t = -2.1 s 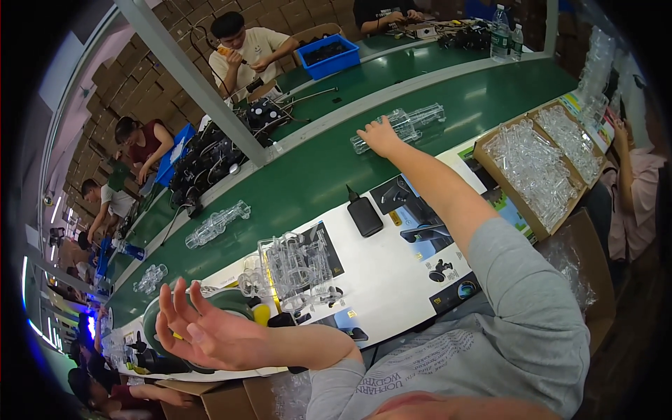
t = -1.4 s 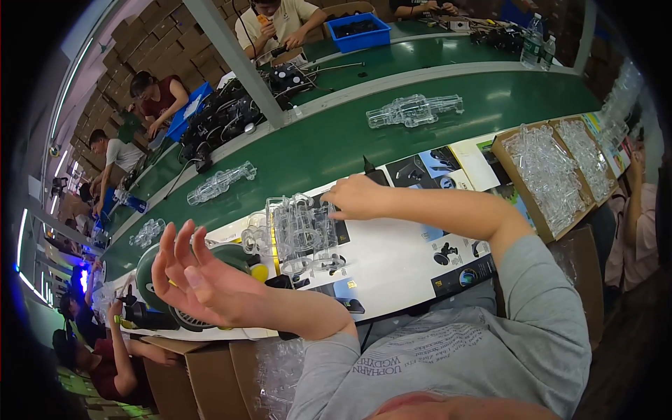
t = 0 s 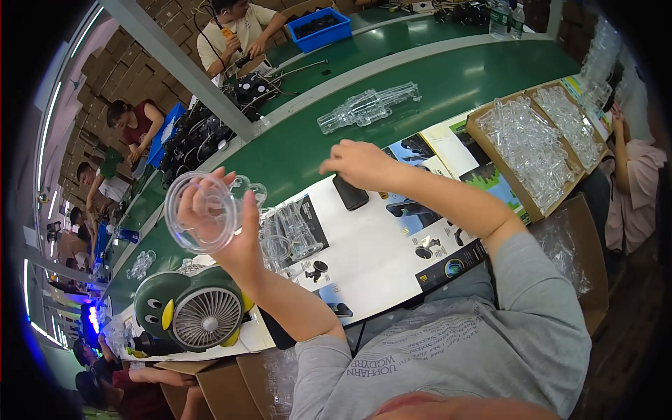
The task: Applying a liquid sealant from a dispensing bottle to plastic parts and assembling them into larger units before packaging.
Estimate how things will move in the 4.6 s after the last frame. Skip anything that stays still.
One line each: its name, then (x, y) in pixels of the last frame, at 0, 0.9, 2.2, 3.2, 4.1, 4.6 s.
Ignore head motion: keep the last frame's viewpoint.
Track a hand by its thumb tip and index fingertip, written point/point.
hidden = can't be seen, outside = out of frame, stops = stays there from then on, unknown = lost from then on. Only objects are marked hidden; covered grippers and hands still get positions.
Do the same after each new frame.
black sealant bottle: (351, 191) (388, 94) (413, 145) hidden (427, 132) (424, 135)
clear plastic funnel-shaped part: (213, 208) (196, 211) (253, 182) (260, 180) (297, 170) (291, 173)
left hand: (253, 194)/(199, 179) (273, 178)/(228, 166) (311, 171)/(258, 157) (312, 173)/(262, 159) (318, 182)/(271, 164) (316, 188)/(256, 169)
right hand: (340, 175)/(324, 168) (363, 117)/(391, 61) (399, 150)/(394, 105) unknown

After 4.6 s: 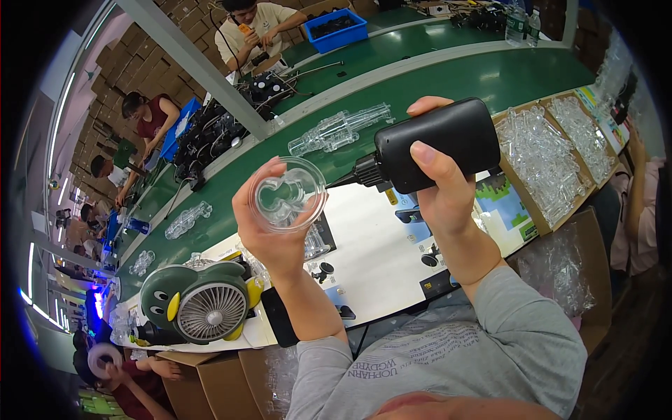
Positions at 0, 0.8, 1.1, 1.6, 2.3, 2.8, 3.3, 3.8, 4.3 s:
clear plastic funnel-shaped part: (288, 194) (289, 196) (291, 191) (293, 194) (290, 196) (287, 193) (288, 196) (295, 204) (300, 209)
left hand: (324, 192)/(265, 172) (325, 189)/(262, 172) (325, 195)/(263, 156) (318, 188)/(275, 164) (320, 203)/(273, 173) (298, 208)/(258, 173) (273, 203)/(258, 169) (276, 210)/(270, 174) (282, 213)/(277, 177)

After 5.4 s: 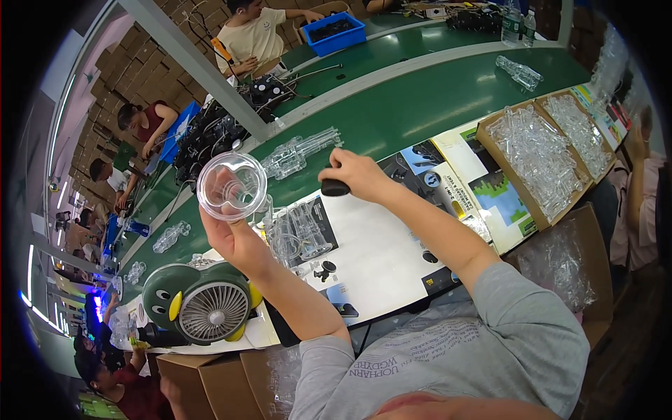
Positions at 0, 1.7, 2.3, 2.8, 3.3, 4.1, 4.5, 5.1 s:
black sealant bottle: (336, 184) (341, 204) stops
clear plastic funnel-shaped part: (235, 189) (232, 198) (249, 188) (247, 190) (254, 186) stops
left hand: (224, 200)/(212, 175) (225, 206)/(207, 183) (239, 203)/(226, 173) (238, 205)/(224, 175) (242, 202)/(229, 171) stops

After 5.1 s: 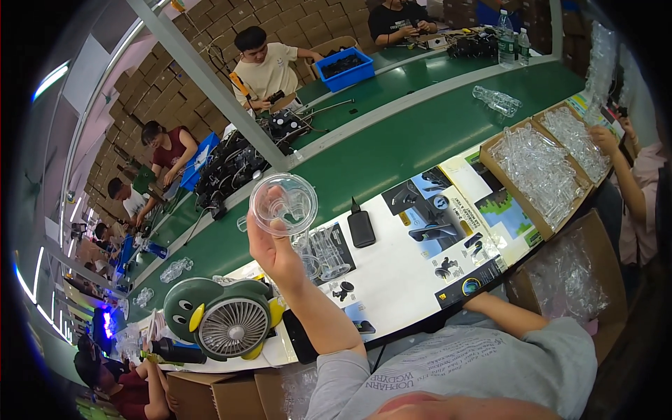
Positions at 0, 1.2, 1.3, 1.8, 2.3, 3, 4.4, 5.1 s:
clear plastic funnel-shaped part: (286, 205) (457, 246) (476, 236) (522, 87) (512, 94) (494, 92) (372, 200) (350, 233)
clear plastic body with side tubes: (497, 101) (497, 101) (497, 101) (497, 101) (497, 101) (446, 93) (288, 217) (273, 251)
left hand: (277, 215)/(264, 189) (431, 242)/(434, 213) (406, 232)/(406, 201) (276, 233)/(277, 208) (308, 226)/(305, 206) (325, 218)/(324, 200) (232, 225)/(251, 203) (202, 265)/(209, 228)

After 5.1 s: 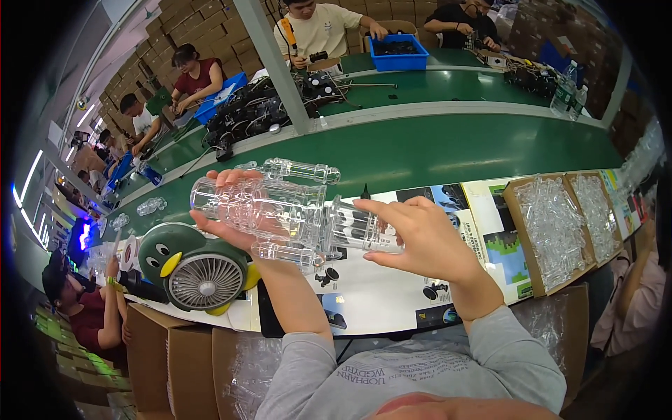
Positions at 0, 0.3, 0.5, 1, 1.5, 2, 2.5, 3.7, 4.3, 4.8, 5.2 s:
clear plastic funnel-shaped part: (359, 228) (361, 221) (360, 222) (362, 228) (390, 247) (359, 290) (363, 295) (405, 286) (397, 281) (413, 250) (399, 196)
clear plastic body with side tubes: (268, 210) (270, 209) (271, 209) (269, 211) (261, 263) (247, 324) (259, 341) (257, 328) (256, 321) (258, 289) (305, 235)
left hand: (191, 213)/(209, 176) (191, 214)/(211, 175) (193, 213)/(213, 174) (196, 212)/(215, 176) (182, 324)/(174, 241) (210, 412)/(165, 333) outside/(180, 374) outside/(185, 367) (224, 408)/(170, 328) (210, 372)/(156, 279) (313, 281)/(232, 203)
right hand: (375, 257)/(361, 206) (372, 249)/(364, 197) (372, 249)/(364, 196) (372, 255)/(359, 202) (377, 266)/(360, 229) (352, 293)/(333, 273) (353, 301)/(333, 286) (366, 289)/(348, 274) (365, 283)/(348, 266) (358, 265)/(346, 245) (392, 220)/(383, 166)

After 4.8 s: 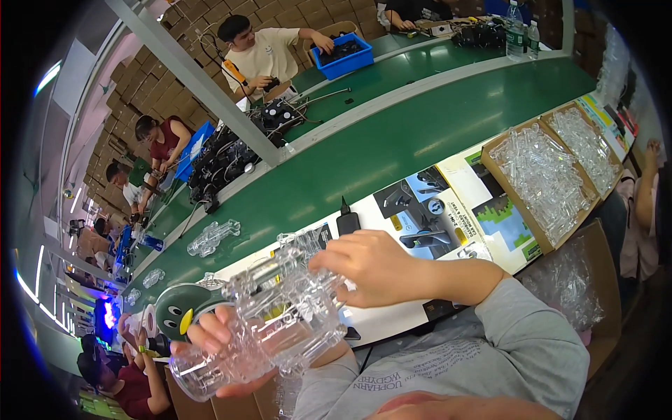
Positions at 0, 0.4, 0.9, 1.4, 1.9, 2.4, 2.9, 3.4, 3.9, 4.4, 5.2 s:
black sealant bottle: (348, 223) (348, 223) (348, 223) (348, 223) (348, 223) (348, 223) (348, 223) (348, 223) (350, 234) (336, 224) (428, 151)
clear plastic funnel-shaped part: (326, 278) (325, 228) (387, 152) (410, 125) (423, 119) (398, 135) stops
clear plastic body with side tubes: (260, 325) (266, 279) (373, 244) (362, 144) (380, 143) (354, 159) stops
clear plastic funnel-shaped part: hidden hidden hidden hidden (270, 266) (270, 266) (269, 267) (220, 248) (185, 295) (193, 282) (284, 217)
left hand: (224, 404)/(165, 338) (283, 313)/(203, 264) (372, 258)/(309, 216) (244, 264)/(205, 234) (193, 379)/(186, 375) (193, 370)/(186, 364) (193, 367)/(185, 361) (282, 244)/(234, 215) (223, 264)/(190, 262) (250, 249)/(212, 239) (321, 211)/(297, 192)
right hand: (339, 283)/(320, 268) (361, 231)/(331, 185) (328, 263)/(308, 211) (369, 155)/(346, 137) (390, 154)/(370, 142) (351, 183)/(326, 169) (293, 259)/(286, 251) (275, 206)/(266, 203) (352, 230)/(339, 232) (347, 224)/(327, 223) (430, 149)/(420, 118)

